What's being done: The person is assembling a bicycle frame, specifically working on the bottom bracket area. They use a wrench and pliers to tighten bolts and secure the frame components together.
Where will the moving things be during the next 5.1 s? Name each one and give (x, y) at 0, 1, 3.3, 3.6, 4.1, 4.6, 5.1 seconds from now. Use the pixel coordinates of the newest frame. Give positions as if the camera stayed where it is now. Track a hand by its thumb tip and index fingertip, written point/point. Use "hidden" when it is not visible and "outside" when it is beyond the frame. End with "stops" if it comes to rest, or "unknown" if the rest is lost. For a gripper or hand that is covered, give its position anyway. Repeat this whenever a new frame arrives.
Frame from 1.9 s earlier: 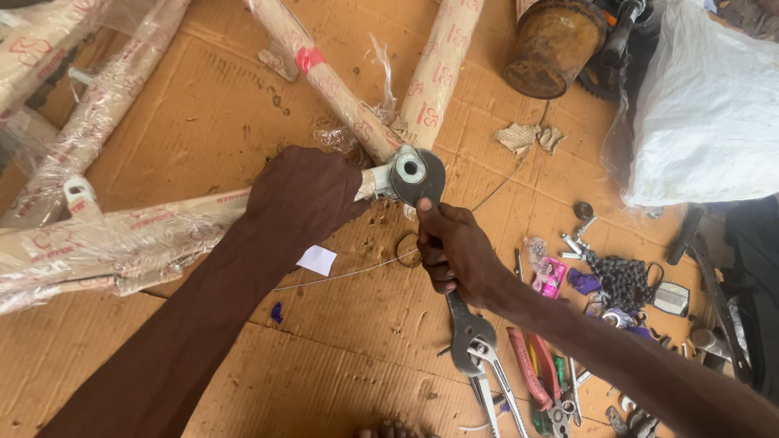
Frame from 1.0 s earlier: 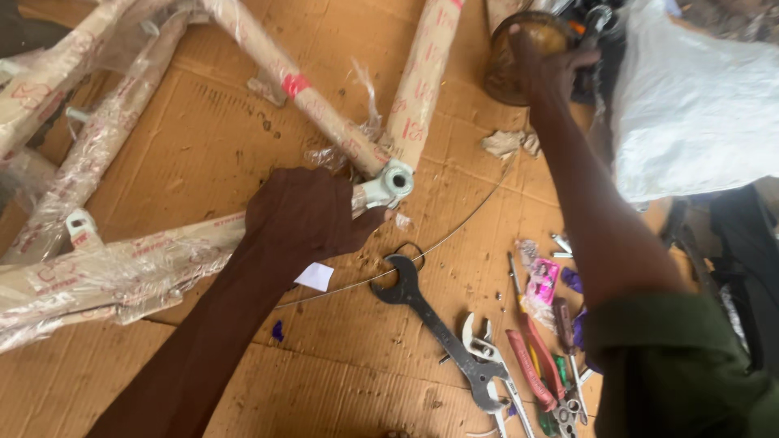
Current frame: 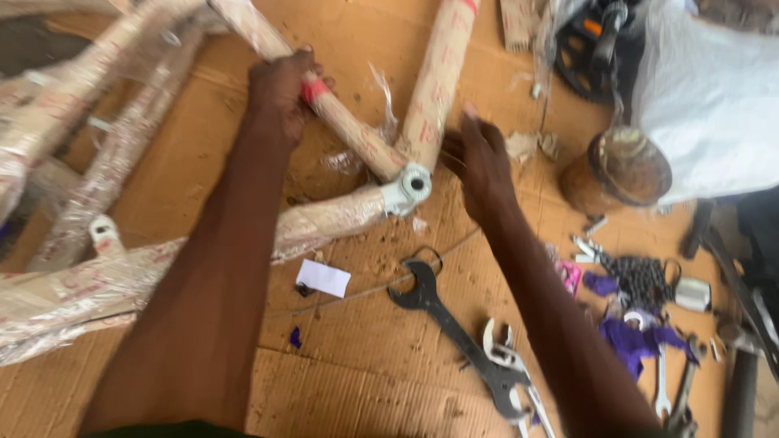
paper-wrapped bicycle frame: (319, 97) (555, 133) (376, 11) (284, 38) (277, 76) (289, 66) (290, 64)
threaded silver bottom bracket cup: hidden hidden hidden hidden (323, 214) (330, 186) (335, 192)
left hand: (306, 38)/(310, 48) (582, 76)/(539, 32) unknown
right hand: (467, 117)/(457, 124) (739, 202)/(719, 192) (739, 74)/(581, 69) (648, 34)/(534, 80) (292, 197)/(328, 200) (308, 202)/(334, 171) (331, 204)/(342, 171)

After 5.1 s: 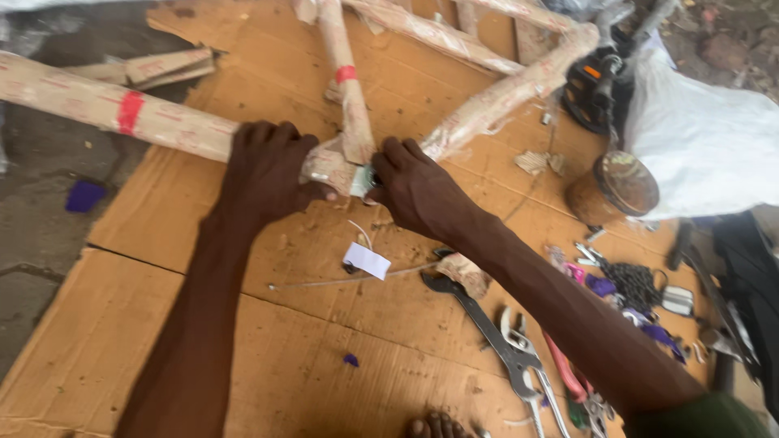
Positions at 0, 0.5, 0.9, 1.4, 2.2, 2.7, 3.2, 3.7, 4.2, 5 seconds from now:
paper-wrapped bicycle frame: (347, 79) (363, 90) (360, 89) (367, 93) (357, 90) (353, 94) (359, 94) stops
silver slip-joint pliers: (526, 361) (526, 361) (526, 361) (529, 361) (533, 381) (533, 381) (533, 381) (520, 356) (522, 366) (468, 290)
silver lock ring: (381, 186) (381, 186) (381, 186) (381, 186) (381, 186) (397, 180) (435, 267) (405, 280) stops
crumpled brown wrapping paper: (464, 274) (464, 274) (464, 274) (464, 274) (463, 252) (473, 262) stops
left hand: (333, 199)/(311, 146) (396, 211)/(369, 166) (401, 190)/(355, 190) (405, 193)/(360, 183) (346, 141)/(334, 154) (346, 139)/(341, 173) (392, 193)/(388, 181) (379, 198)/(375, 189) (381, 193)/(378, 188) (456, 257)/(457, 263)
right hand: (369, 200)/(380, 173) (429, 185)/(423, 149) (539, 313)/(533, 324) (495, 372)/(509, 345) (457, 273)/(460, 269) (379, 203)/(403, 166) (438, 283)/(449, 244) (501, 370)/(528, 342) (510, 371)/(525, 369) (432, 301)/(426, 291)

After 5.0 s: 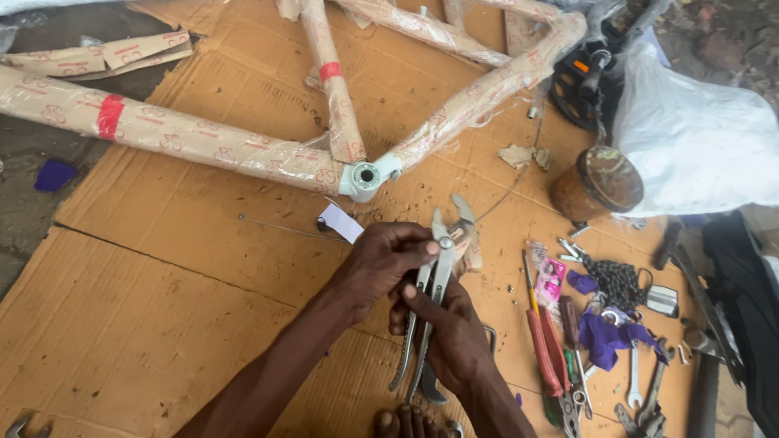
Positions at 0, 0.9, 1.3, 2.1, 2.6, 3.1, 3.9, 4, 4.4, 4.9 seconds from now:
silver slip-joint pliers: (435, 277) (366, 235) (357, 235) (367, 239) (354, 243) (365, 241) (360, 238) (391, 236) (349, 235) (350, 234)
left hand: (434, 249)/(437, 255) (363, 210)/(366, 215) (362, 204)/(364, 220) (372, 207)/(371, 231) (364, 197)/(361, 223) (370, 195)/(366, 221) (360, 195)/(360, 210) (370, 197)/(374, 211) (356, 194)/(351, 206) (354, 191)/(352, 203)
right hand: (410, 293)/(405, 283) (371, 300)/(336, 267) (368, 269)/(308, 275) (375, 266)/(343, 295) (357, 274)/(312, 283) (374, 262)/(327, 284) (366, 259)/(333, 280) (395, 252)/(362, 290) (346, 254)/(308, 271) (347, 257)/(303, 273)

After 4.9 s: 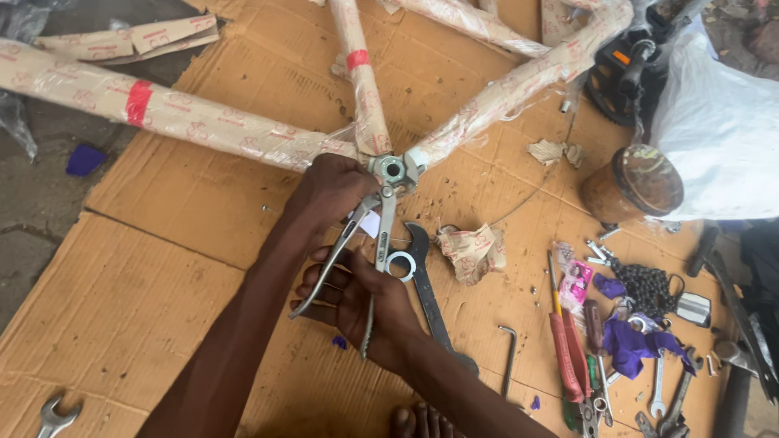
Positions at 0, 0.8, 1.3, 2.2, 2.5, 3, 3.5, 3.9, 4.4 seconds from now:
paper-wrapped bicycle frame: (359, 63) (359, 63) (359, 63) (359, 63) (359, 63) (359, 63) (359, 63) (359, 63) (343, 47)
silver slip-joint pliers: (371, 227) (381, 288) (367, 280) (372, 287) (367, 285) (397, 220) (363, 202) (362, 206) (395, 210)
threaded silver bottom bracket cup: (392, 169) hidden hidden (380, 147) stops
left hand: (377, 183)/(373, 195) (390, 168)/(379, 160) (404, 169)/(381, 165) (343, 158)/(322, 112) (385, 153)/(384, 133) (377, 132)/(369, 120) (368, 133)/(372, 131) (367, 136)/(373, 130) (375, 147)/(388, 124)
right hand: (367, 251)/(323, 263) (390, 319)/(399, 327) (374, 305)/(386, 310) (410, 228)/(418, 218) (385, 328)/(395, 291) (391, 275)/(384, 254) (368, 228)/(333, 210) (366, 234)/(319, 223) (413, 232)/(369, 239)

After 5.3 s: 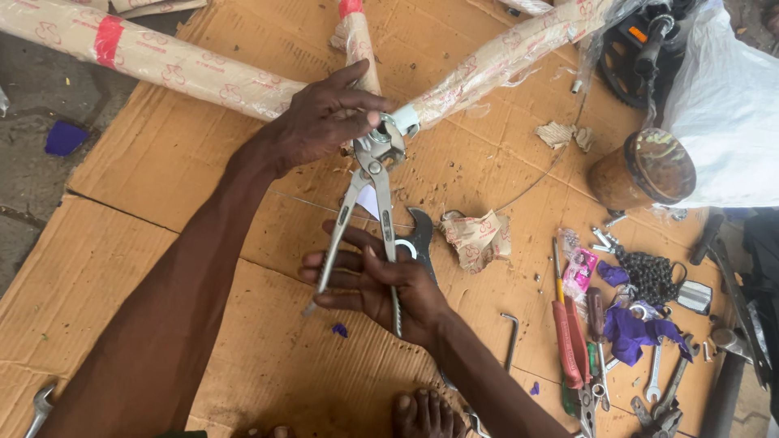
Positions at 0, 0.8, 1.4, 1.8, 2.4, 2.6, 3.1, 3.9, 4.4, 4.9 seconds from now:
paper-wrapped bicycle frame: (352, 11) (350, 9) (348, 9) (355, 31) (350, 11) (348, 11) (345, 10) (352, 41) (349, 38) (347, 25)
silver slip-joint pliers: (369, 207) (381, 198) (376, 200) (403, 193) (428, 200) (451, 186) (561, 204) (441, 170) (426, 172) (459, 121)
left hand: (378, 121)/(386, 109) (380, 126)/(391, 103) (380, 124)/(395, 108) (379, 127)/(394, 106) (374, 117)/(388, 105) (371, 146)/(391, 107) (370, 149)/(392, 107) (392, 156)/(399, 105) (399, 154)/(408, 109) (390, 158)/(403, 105)
right hand: (370, 244)/(329, 222) (388, 225)/(345, 229) (375, 232)/(329, 229) (418, 227)/(373, 231) (438, 239)/(418, 219) (462, 216)/(447, 217) (556, 264)/(539, 212) (444, 179)/(428, 182) (414, 189)/(407, 215) (410, 335)/(424, 318)

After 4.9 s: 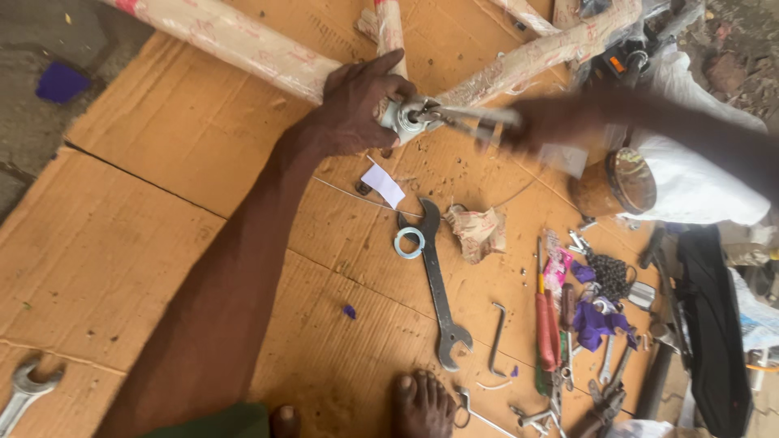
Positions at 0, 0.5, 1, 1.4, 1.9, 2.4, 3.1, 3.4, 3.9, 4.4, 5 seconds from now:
paper-wrapped bicycle frame: (387, 10) (390, 20) (388, 17) (389, 36) (387, 10) (390, 23) (391, 27) (390, 23) (387, 15) (386, 1) (387, 43)
silver slip-joint pliers: (469, 119) (483, 85) (462, 168) (458, 167) (484, 70) (469, 163) (483, 133) (447, 69) (486, 168) (368, 225) (368, 225)
left hand: (393, 147)/(411, 98) (397, 148)/(415, 96) (402, 150)/(417, 101) (405, 144)/(411, 97) (406, 147)/(412, 100) (409, 144)/(413, 99) (410, 148)/(414, 101) (403, 152)/(416, 102) (391, 121)/(411, 100) (397, 56)/(402, 73) (396, 46)/(399, 78)
right hand: (405, 320)/(417, 305) (402, 376)/(409, 362) (419, 362)/(425, 346) (406, 376)/(411, 362) (401, 379)/(407, 366) (412, 378)/(417, 362) (407, 378)/(411, 361) (400, 378)/(407, 360) (414, 312)/(430, 282) (406, 136)/(414, 112) (409, 114)/(400, 114)

